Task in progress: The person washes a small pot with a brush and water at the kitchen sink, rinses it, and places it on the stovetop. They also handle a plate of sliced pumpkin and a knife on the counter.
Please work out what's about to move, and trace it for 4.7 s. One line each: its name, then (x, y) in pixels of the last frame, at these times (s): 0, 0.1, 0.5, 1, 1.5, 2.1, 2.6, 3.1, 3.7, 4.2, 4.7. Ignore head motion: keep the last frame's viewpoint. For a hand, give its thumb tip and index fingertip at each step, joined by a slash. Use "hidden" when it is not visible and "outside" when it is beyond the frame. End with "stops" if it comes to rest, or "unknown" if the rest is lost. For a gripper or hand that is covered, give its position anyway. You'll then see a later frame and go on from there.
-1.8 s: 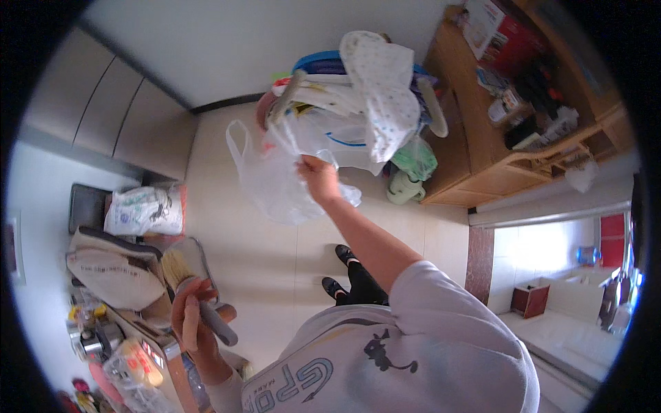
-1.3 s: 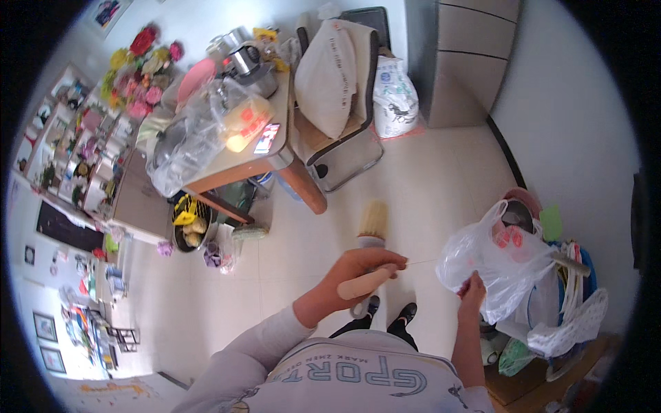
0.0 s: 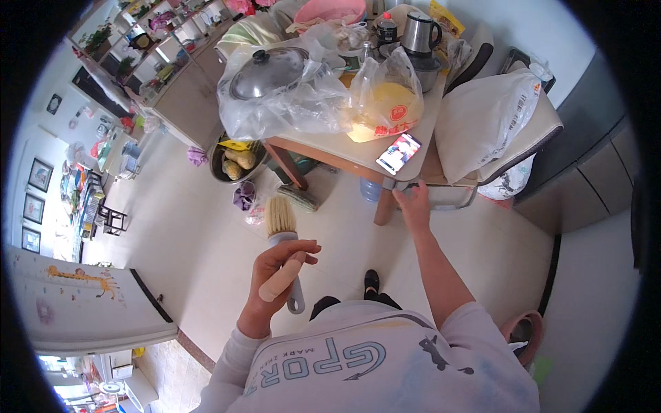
grey-handled scrub brush: (284, 246) (282, 233) (269, 177) (240, 158) (254, 148) (269, 150) (279, 198) (249, 285) outside outside outside
smartphone: (399, 153) (399, 153) (396, 152) (399, 151) (407, 161) (413, 164) (409, 164) (354, 216) outside outside outside
left hand: (299, 257)/(313, 244) (297, 247)/(311, 235) (285, 190)/(301, 187) (253, 166)/(267, 164) (265, 161)/(279, 159) (287, 161)/(302, 158) (308, 202)/(318, 193) (272, 288)/(281, 270) outside outside outside
right hand: (392, 192)/(418, 183) (388, 183)/(416, 175) (385, 169)/(420, 164) (389, 168)/(422, 161) (396, 182)/(431, 179) (405, 189)/(434, 176) (408, 193)/(428, 168) (365, 240)/(371, 205) (267, 402)/(225, 385) outside outside

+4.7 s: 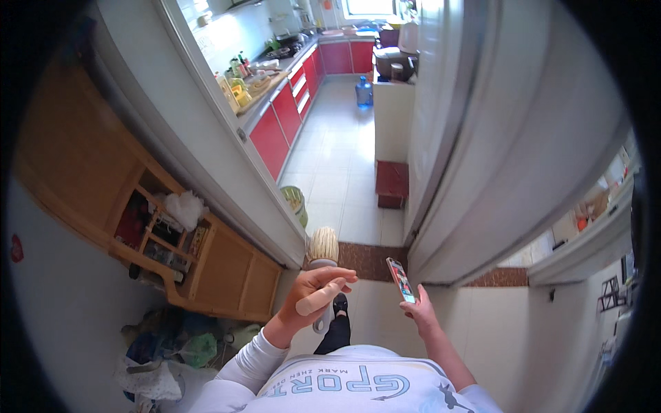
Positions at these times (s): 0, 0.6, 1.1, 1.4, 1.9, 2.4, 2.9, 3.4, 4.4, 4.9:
grey-handled scrub brush: (323, 266) (330, 124) (316, 82) (307, 73) (291, 64) (265, 55) (259, 55) (263, 51) (254, 67) (251, 72)
smartphone: (401, 281) (406, 203) (378, 139) (357, 114) (343, 93) (312, 63) (296, 57) (283, 62) (281, 55) (281, 55)
left hand: (342, 281)/(357, 274) (342, 131)/(351, 129) (328, 83)/(334, 82) (317, 73)/(321, 72) (299, 64)/(302, 64) (273, 55)/(274, 54) (265, 55)/(265, 55) (269, 51)/(267, 52) (258, 65)/(256, 67) (255, 70)/(254, 71)
right hand: (402, 305)/(422, 285) (406, 217)/(421, 223) (381, 153)/(395, 153) (360, 125)/(372, 128) (346, 102)/(357, 103) (315, 69)/(324, 68) (298, 64)/(304, 58) (288, 69)/(289, 62) (280, 77)/(272, 75) (280, 74)/(270, 76)

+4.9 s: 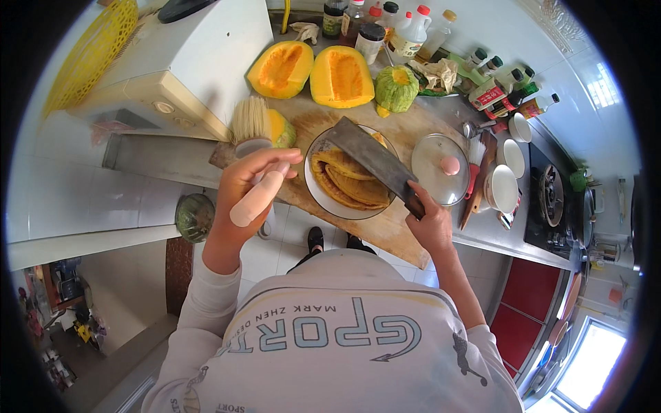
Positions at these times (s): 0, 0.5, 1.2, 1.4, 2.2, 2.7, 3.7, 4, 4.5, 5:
grey-handled scrub brush: (254, 151) (256, 145) (246, 141) (216, 137) (223, 132) (211, 139) (221, 140) (239, 142) (250, 148) (241, 166)
cleaver with wooden handle: (376, 160) (424, 124) (403, 140) (373, 166) (405, 156) (409, 152) (414, 141) (414, 150) (402, 123) (385, 97)
left hand: (275, 168)/(295, 153) (279, 158)/(296, 143) (267, 154)/(285, 137) (232, 148)/(249, 129) (237, 146)/(258, 125) (229, 153)/(246, 130) (236, 156)/(257, 135) (261, 160)/(279, 142) (274, 168)/(289, 147) (257, 184)/(273, 165)
right hand: (413, 215)/(411, 182) (434, 206)/(435, 190) (433, 216)/(433, 198) (414, 222)/(418, 207) (424, 216)/(430, 206) (432, 218)/(434, 203) (441, 206)/(445, 178) (439, 206)/(437, 181) (440, 168)/(427, 149) (422, 156)/(420, 129)

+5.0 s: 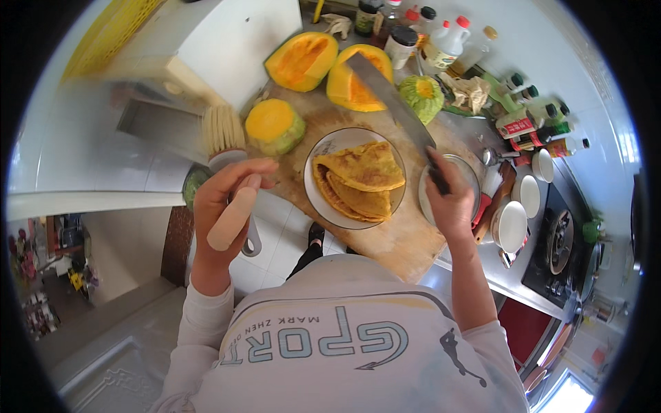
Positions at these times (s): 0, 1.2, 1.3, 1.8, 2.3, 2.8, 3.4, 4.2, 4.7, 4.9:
grey-handled scrub brush: (229, 163) (160, 200) (157, 199) (163, 192) (231, 164) (251, 169) (248, 170) (242, 172) (266, 170) (266, 170)
cleaver with wooden handle: (398, 108) (340, 152) (343, 138) (385, 132) (423, 143) (398, 168) (399, 160) (394, 157) stops
left hand: (243, 184)/(263, 166) (160, 210)/(172, 184) (159, 209)/(170, 184) (165, 204)/(176, 178) (253, 188)/(272, 168) (275, 194)/(293, 177) (271, 196)/(288, 178) (266, 197)/(282, 184) (289, 196)/(304, 186) (289, 195)/(304, 186)
right hand: (428, 176)/(430, 148) (389, 167)/(398, 165) (395, 164)/(404, 162) (416, 177)/(422, 178) (440, 210)/(446, 177) (430, 222)/(428, 196) (409, 217)/(418, 188) (346, 178)/(349, 173) (353, 180)/(356, 180) (354, 184)/(358, 184)

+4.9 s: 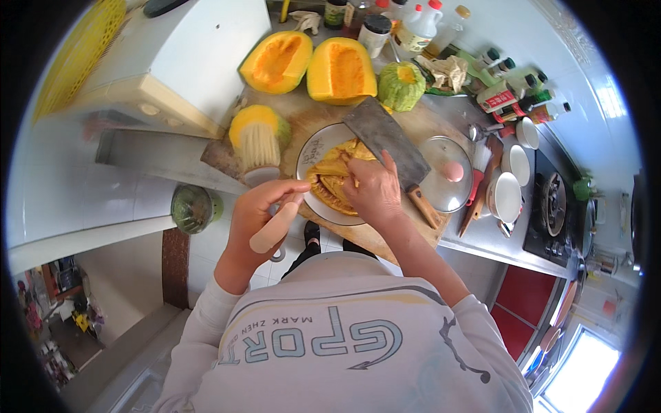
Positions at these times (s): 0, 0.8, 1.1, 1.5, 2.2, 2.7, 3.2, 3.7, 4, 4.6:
grey-handled scrub brush: (263, 178) (261, 172) (257, 171) (259, 170) (235, 191) (216, 204) (223, 203) (229, 198) (231, 194) (237, 194)
left hand: (292, 200)/(305, 188) (290, 192)/(302, 180) (287, 190)/(300, 179) (284, 188)/(297, 180) (262, 211)/(275, 200) (244, 224)/(255, 210) (250, 224)/(262, 211) (256, 219)/(268, 207) (258, 215)/(270, 204) (259, 208)/(273, 198)
right hand: (351, 179)/(355, 178) (357, 202)/(356, 195) (363, 207)/(363, 199) (390, 216)/(387, 212) (350, 224)/(349, 215) (351, 177)/(354, 163) (355, 178)/(357, 173) (358, 189)/(354, 185) (358, 193)/(354, 186) (338, 176)/(342, 168)

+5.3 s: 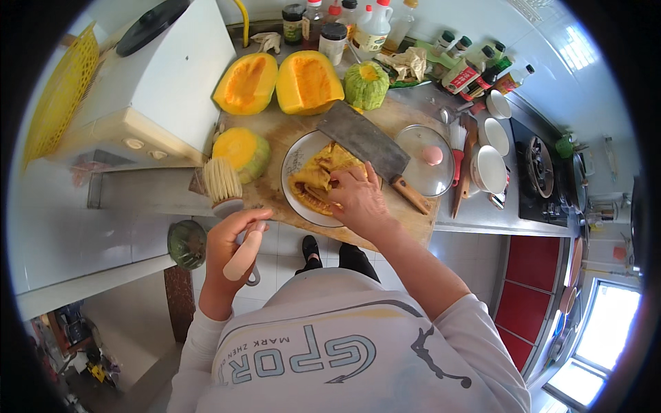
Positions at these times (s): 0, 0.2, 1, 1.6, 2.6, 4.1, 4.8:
grey-handled scrub brush: (229, 209) (227, 211) (228, 209) (236, 221) (245, 237) (253, 262) (230, 296)
cleaver with wooden handle: (368, 145) (368, 145) (368, 145) (368, 145) (368, 145) (335, 169) (337, 169)
torn piece of yellow pancake: hidden hidden (353, 192) (361, 187) (497, 305) hidden hidden
left hand: (257, 227)/(267, 214) (255, 229)/(266, 216) (253, 228)/(264, 215) (268, 232)/(276, 218) (279, 243)/(281, 228) (286, 265)/(291, 249) (263, 295)/(266, 279)
right hand: (335, 203)/(332, 198) (340, 208)/(338, 202) (351, 205)/(355, 201) (362, 193)/(369, 187) (489, 280)/(486, 279) (395, 200)/(395, 190) (382, 188)/(385, 176)

